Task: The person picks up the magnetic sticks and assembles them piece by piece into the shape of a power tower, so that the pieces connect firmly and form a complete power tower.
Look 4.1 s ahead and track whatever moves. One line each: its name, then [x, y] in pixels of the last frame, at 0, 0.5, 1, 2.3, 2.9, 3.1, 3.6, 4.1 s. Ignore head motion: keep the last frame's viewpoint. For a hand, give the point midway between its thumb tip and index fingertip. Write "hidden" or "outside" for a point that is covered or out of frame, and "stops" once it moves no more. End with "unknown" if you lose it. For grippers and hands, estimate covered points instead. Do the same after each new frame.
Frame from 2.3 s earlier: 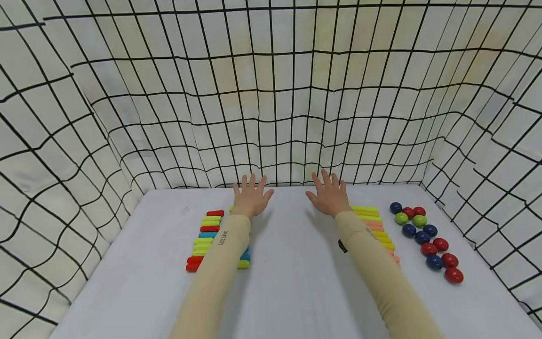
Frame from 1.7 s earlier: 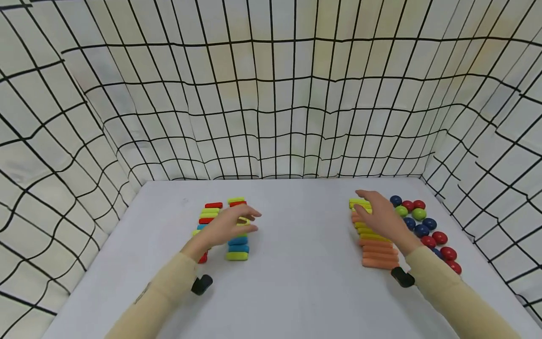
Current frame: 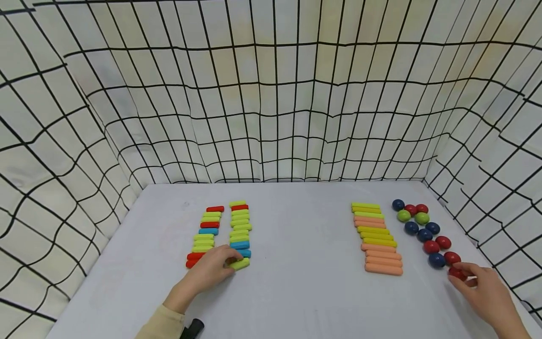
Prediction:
short lime-green magnetic stick: [240, 264] [251, 265] [267, 235] [303, 260] [302, 250] [301, 245] [302, 242] [306, 243]
red magnetic ball: [457, 273] [460, 271] [449, 269] [310, 240] [289, 234] [286, 233] [287, 231] [291, 231]
dark blue magnetic ball: [436, 261] [436, 261] [436, 261] [436, 261] [436, 261] [440, 258] [436, 254] [334, 248]
left hand: [230, 267] [240, 263] [254, 235] [296, 238] [284, 232] [282, 230] [282, 228] [287, 230]
right hand: [441, 272] [448, 270] [422, 260] [310, 234] [418, 246] [422, 252] [420, 251] [323, 247]

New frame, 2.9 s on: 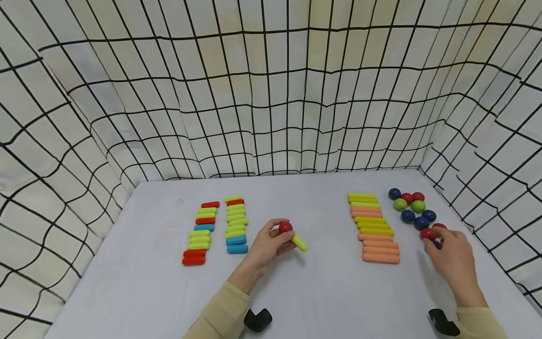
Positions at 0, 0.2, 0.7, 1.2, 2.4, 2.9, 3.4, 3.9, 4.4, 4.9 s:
short lime-green magnetic stick: [299, 243] [298, 238] [299, 235] [303, 236] [302, 256] [304, 250] [310, 241] [312, 248] stops
red magnetic ball: [285, 228] [282, 226] [283, 225] [288, 225] [293, 238] [300, 232] [307, 225] [307, 232] stops
dark blue magnetic ball: [436, 246] [437, 246] [433, 242] [331, 240] [310, 274] [309, 269] [313, 258] [317, 264] [317, 266] [319, 261]
short blue magnetic stick: [237, 250] [237, 250] [237, 250] [237, 250] [237, 250] [240, 251] [243, 252] [277, 244] [293, 232] [292, 233]
left hand: [280, 225] [278, 223] [278, 222] [283, 223] [283, 234] [264, 241] [238, 254] [272, 238] [286, 232] [284, 232]
right hand: [414, 234] [418, 241] [417, 239] [320, 239] [288, 250] [292, 244] [300, 235] [298, 234] [297, 234] [296, 230]

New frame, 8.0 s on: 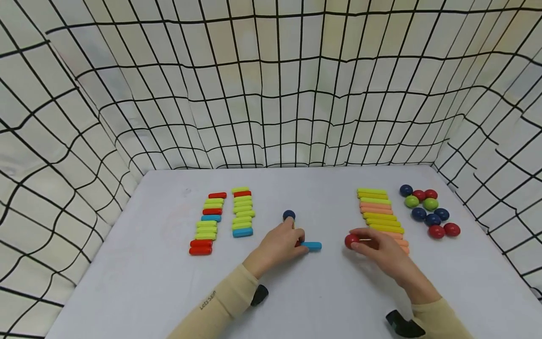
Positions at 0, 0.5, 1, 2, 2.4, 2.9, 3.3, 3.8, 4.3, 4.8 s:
short lime-green magnetic stick: [294, 226] [295, 231] [296, 235] [306, 256] [305, 256] [306, 255] [306, 257] [307, 253] [297, 239] [296, 239]
red magnetic ball: [296, 243] [301, 246] [306, 249] [324, 261] [323, 261] [323, 260] [323, 259] [324, 257] [303, 255] [302, 255]
dark blue magnetic ball: [289, 216] [288, 220] [287, 222] [287, 252] [287, 253] [288, 252] [288, 254] [290, 250] [292, 224] [292, 225]
short blue magnetic stick: [311, 246] [317, 245] [320, 241] [321, 242] [321, 242] [317, 241] [317, 244] [318, 242] [312, 245] [314, 242]
red magnetic ball: [351, 241] [333, 240] [333, 232] [320, 227] [319, 227] [312, 227] [313, 228] [313, 226] [324, 231] [324, 231]
short blue magnetic stick: [242, 233] [242, 233] [242, 233] [286, 234] [299, 240] [299, 241] [302, 240] [303, 236] [308, 228] [308, 228]
left hand: [294, 246] [298, 248] [269, 232] [279, 230] [291, 234] [297, 220] [296, 230] [297, 227] [284, 221] [241, 221]
right hand: [342, 235] [321, 236] [318, 235] [306, 247] [305, 247] [304, 246] [303, 253] [305, 250] [305, 246] [320, 228]

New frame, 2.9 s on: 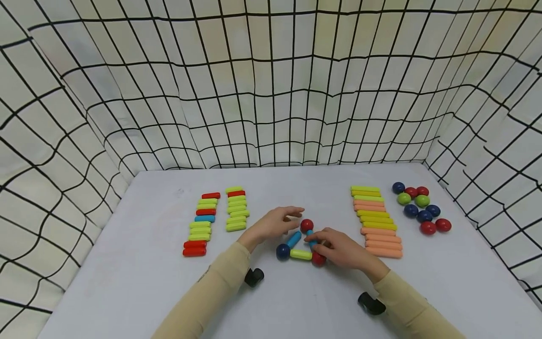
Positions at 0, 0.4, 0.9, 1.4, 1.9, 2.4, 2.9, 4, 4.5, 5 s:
short lime-green magnetic stick: [301, 254] [301, 256] [302, 252] [292, 238] [291, 238] [291, 238] [288, 238] [293, 225] [294, 224] [295, 221]
red magnetic ball: [318, 258] [318, 258] [319, 256] [298, 254] [297, 254] [297, 254] [291, 255] [290, 242] [290, 239] [289, 238]
dark blue magnetic ball: [283, 251] [283, 253] [285, 249] [287, 223] [286, 224] [286, 224] [285, 224] [297, 213] stops
red magnetic ball: [307, 226] [308, 227] [308, 225] [319, 229] [319, 230] [318, 229] [317, 233] [322, 230] stops
short blue magnetic stick: [294, 240] [297, 239] [298, 235] [303, 227] [303, 227] [303, 227] [301, 230] [309, 222] stops
short lime-green magnetic stick: [235, 227] [235, 227] [235, 227] [235, 227] [241, 228] [246, 229] [283, 211] [300, 203] stops
short lime-green magnetic stick: [235, 220] [235, 220] [235, 220] [235, 220] [235, 220] [235, 220] [235, 220] hidden [247, 222] [290, 221]
left hand: [292, 219] [291, 230] [291, 226] [278, 220] [235, 221] [237, 228] [271, 212] [240, 212] [240, 221] [278, 220]
right hand: [299, 245] [298, 252] [300, 249] [300, 245] [315, 226] [308, 228] stops

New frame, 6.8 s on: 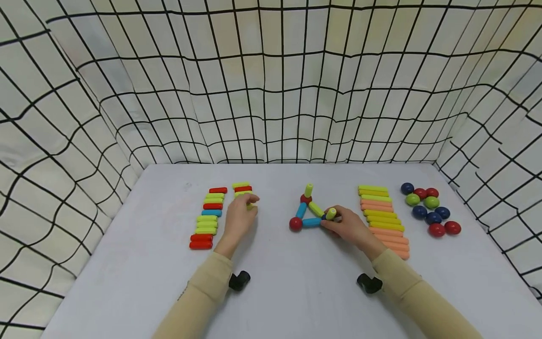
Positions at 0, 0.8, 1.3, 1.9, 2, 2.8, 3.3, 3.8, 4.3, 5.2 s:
short lime-green magnetic stick: [316, 209] [314, 208] [313, 208] [312, 209] [312, 209] [310, 211] [308, 216] [306, 220] stops
red magnetic ball: [306, 200] [303, 199] [303, 199] [301, 200] [300, 200] [297, 203] [293, 212] [291, 221] [290, 225] [293, 231]
short blue magnetic stick: [301, 211] [299, 210] [300, 209] [298, 206] [298, 206] [296, 215] [297, 225] [300, 233] [301, 236] [307, 239]
red magnetic ball: [296, 224] [293, 223] [293, 224] [294, 227] [293, 228] [297, 233] [302, 242] [310, 247] [313, 250] [323, 249]
short lime-green magnetic stick: [308, 190] [307, 189] [307, 189] [303, 190] [302, 190] [299, 194] [295, 201] [293, 210] [291, 214] [294, 219]
short lime-green magnetic stick: hidden [286, 206] [294, 211] [296, 214] [296, 215] [299, 221] [305, 230] [313, 235] [316, 238] [325, 237]
red magnetic ball: [436, 230] [436, 230] [436, 230] [436, 230] [436, 230] [435, 230] [436, 230] [399, 207] [336, 205] [325, 197]
left hand: [249, 204] [274, 207] [284, 212] [287, 215] [287, 217] [283, 197] [286, 205] [284, 217] [282, 219] [285, 229]
right hand: [312, 218] [310, 217] [310, 217] [310, 216] [313, 215] [427, 226] [421, 230] [385, 207] [324, 204] [328, 196]

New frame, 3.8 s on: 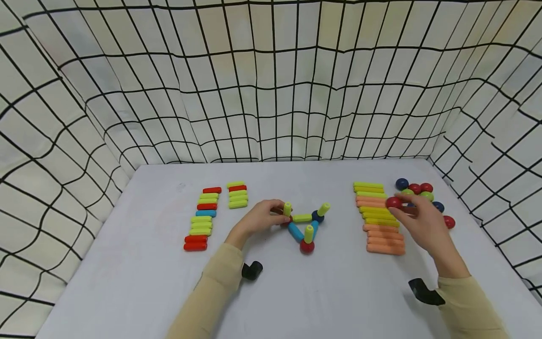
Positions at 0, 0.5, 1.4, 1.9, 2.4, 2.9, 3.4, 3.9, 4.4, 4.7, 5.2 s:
short lime-green magnetic stick: [302, 218] [301, 220] [303, 222] [296, 214] [295, 212] [297, 213] [299, 214] [301, 215] [302, 216] [305, 231] [308, 244]
red magnetic ball: [286, 219] [286, 224] [289, 229] [283, 224] [286, 227] [291, 230] [299, 236] [304, 237] [303, 237] [314, 248] [324, 255]
dark blue magnetic ball: [318, 217] [316, 216] [316, 214] [307, 206] [300, 201] [300, 202] [299, 206] [300, 207] [300, 206] [299, 217] [295, 234]
short blue magnetic stick: [296, 232] [297, 235] [303, 238] [298, 229] [302, 226] [307, 227] [313, 228] [317, 228] [318, 228] [324, 233] [323, 235]
red magnetic ball: [307, 246] [310, 248] [319, 247] [314, 236] [319, 226] [323, 223] [328, 221] [331, 220] [330, 220] [331, 221] [322, 221]
short blue magnetic stick: [314, 228] [315, 226] [316, 226] [309, 218] [308, 212] [311, 212] [313, 213] [316, 213] [315, 213] [315, 219] [309, 227]
short lime-green magnetic stick: [324, 209] [321, 210] [317, 207] [308, 198] [301, 194] [301, 195] [301, 197] [302, 199] [302, 199] [299, 210] [294, 228]
short lime-green magnetic stick: [288, 209] [287, 213] [290, 218] [284, 213] [286, 215] [292, 218] [300, 223] [305, 226] [305, 226] [316, 238] [326, 246]
short lime-green magnetic stick: [309, 234] [312, 236] [321, 235] [315, 224] [319, 215] [323, 213] [328, 213] [331, 212] [332, 212] [333, 213] [324, 215]
red magnetic ball: [394, 203] [331, 203] [321, 195] [310, 186] [302, 181] [302, 182] [302, 186] [304, 187] [303, 187] [301, 199] [295, 217]
red magnetic ball: [449, 222] [449, 222] [449, 222] [445, 224] [442, 225] [390, 198] [331, 201] [335, 200] [334, 201] [334, 202] [326, 204]
left hand: [280, 215] [278, 218] [280, 228] [275, 223] [277, 222] [281, 223] [288, 228] [289, 227] [286, 203] [288, 214] [287, 233]
right hand: [380, 204] [319, 202] [323, 194] [419, 203] [433, 221] [376, 198] [319, 200] [323, 199] [359, 195] [406, 198] [416, 215]

